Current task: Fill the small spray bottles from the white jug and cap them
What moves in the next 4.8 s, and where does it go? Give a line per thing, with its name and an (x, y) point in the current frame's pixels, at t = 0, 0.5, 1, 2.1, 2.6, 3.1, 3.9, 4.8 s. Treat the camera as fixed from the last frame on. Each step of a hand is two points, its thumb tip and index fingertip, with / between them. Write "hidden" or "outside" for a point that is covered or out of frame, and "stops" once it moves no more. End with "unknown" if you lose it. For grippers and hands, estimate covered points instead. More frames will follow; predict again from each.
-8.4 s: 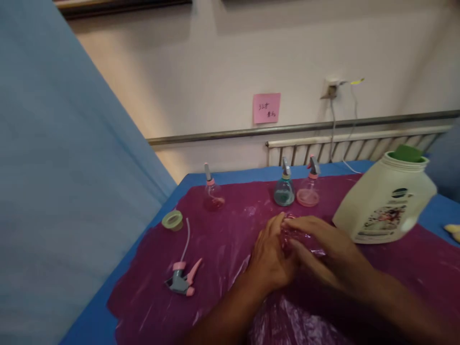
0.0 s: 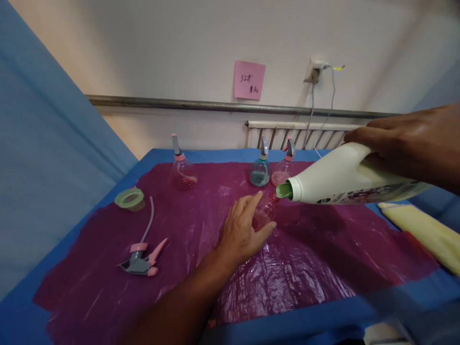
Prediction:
grey and pink spray head with tube: (140, 262) (140, 262) (140, 262) (140, 262) (140, 262) (127, 286) (254, 148) (270, 187)
left hand: (271, 223)/(263, 193) (271, 223)/(263, 193) (271, 223)/(263, 193) (264, 218)/(252, 191) (274, 226)/(254, 194) (274, 227)/(254, 196) (272, 223)/(255, 193) (268, 219)/(257, 191)
right hand: (359, 157)/(353, 150) (355, 156)/(355, 150) (361, 158)/(354, 149) (355, 178)/(358, 178) unknown

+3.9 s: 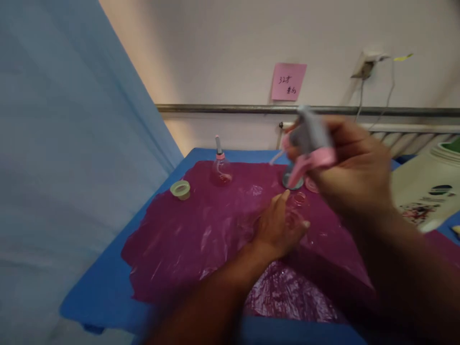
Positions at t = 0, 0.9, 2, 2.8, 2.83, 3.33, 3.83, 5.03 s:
grey and pink spray head with tube: (309, 144) (310, 186) (301, 190) (296, 184) stops
left hand: (308, 223)/(291, 191) (304, 218)/(294, 189) (300, 218)/(294, 186) stops
right hand: (286, 157)/(292, 137) (301, 196)/(298, 181) (299, 197)/(300, 188) (301, 194)/(304, 170) stops

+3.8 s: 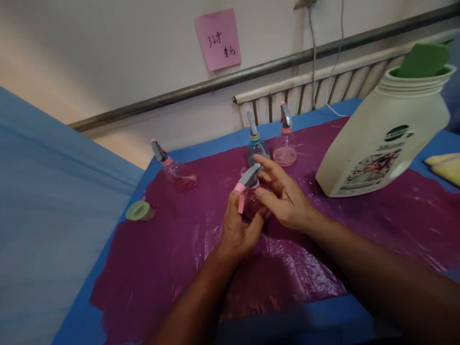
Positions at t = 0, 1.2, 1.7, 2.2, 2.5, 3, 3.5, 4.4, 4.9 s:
clear pink spray bottle: (254, 203) (254, 202) (262, 202) (265, 204) (266, 204) (266, 202) (230, 165) stops
grey and pink spray head with tube: (248, 179) (248, 182) (256, 182) (255, 183) (260, 182) (261, 178) (222, 130) (219, 138) (219, 138)
clear pink spray bottle: (180, 175) (180, 175) (180, 175) (180, 175) (180, 175) (180, 175) (180, 175) (180, 175) (171, 194)
grey and pink spray head with tube: (160, 151) (160, 151) (160, 151) (160, 151) (160, 151) (160, 151) (160, 151) (160, 151) (149, 167)
left hand: (263, 211)/(246, 185) (263, 210)/(248, 182) (269, 212)/(249, 180) (270, 213)/(257, 183) (270, 214)/(256, 183) (272, 215)/(251, 182) (253, 208)/(253, 206) (267, 213)/(268, 207) (271, 219)/(271, 215)
right hand: (253, 192)/(252, 158) (253, 191)/(250, 160) (260, 192)/(260, 157) (259, 195)/(259, 163) (260, 198)/(262, 165) (257, 204)/(258, 180) (219, 151)/(228, 144) (174, 177)/(175, 153) (154, 185)/(151, 171)

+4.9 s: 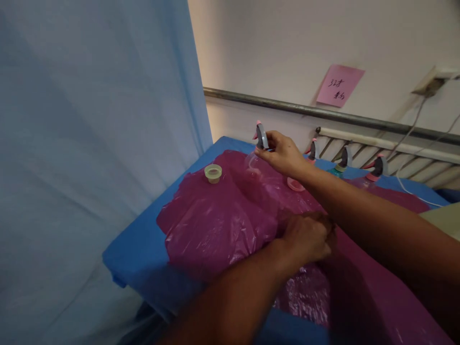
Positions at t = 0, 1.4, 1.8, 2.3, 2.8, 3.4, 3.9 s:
clear pink spray bottle: (255, 167) (318, 214) (316, 214) (316, 214) (316, 215) (323, 215) (329, 216)
grey and pink spray head with tube: (262, 138) (343, 184) (339, 186) (341, 185) (344, 186) (277, 203) (210, 221)
left hand: (333, 233)/(331, 231) (331, 220)/(334, 190) (329, 220)/(331, 191) unknown
right hand: (256, 152)/(256, 142) (340, 203)/(350, 175) (336, 202)/(347, 176) (338, 203)/(348, 175) (338, 202)/(345, 179) unknown

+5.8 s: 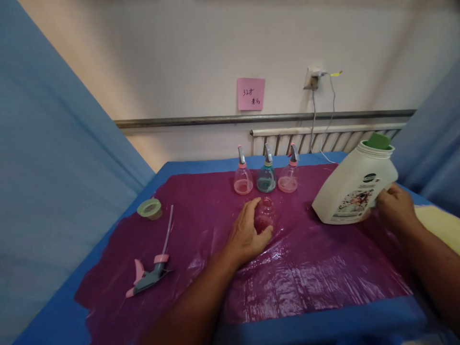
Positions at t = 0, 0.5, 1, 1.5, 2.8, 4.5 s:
white jug with green spout: (357, 184) (350, 190) (341, 198) (343, 197) (348, 186) hidden

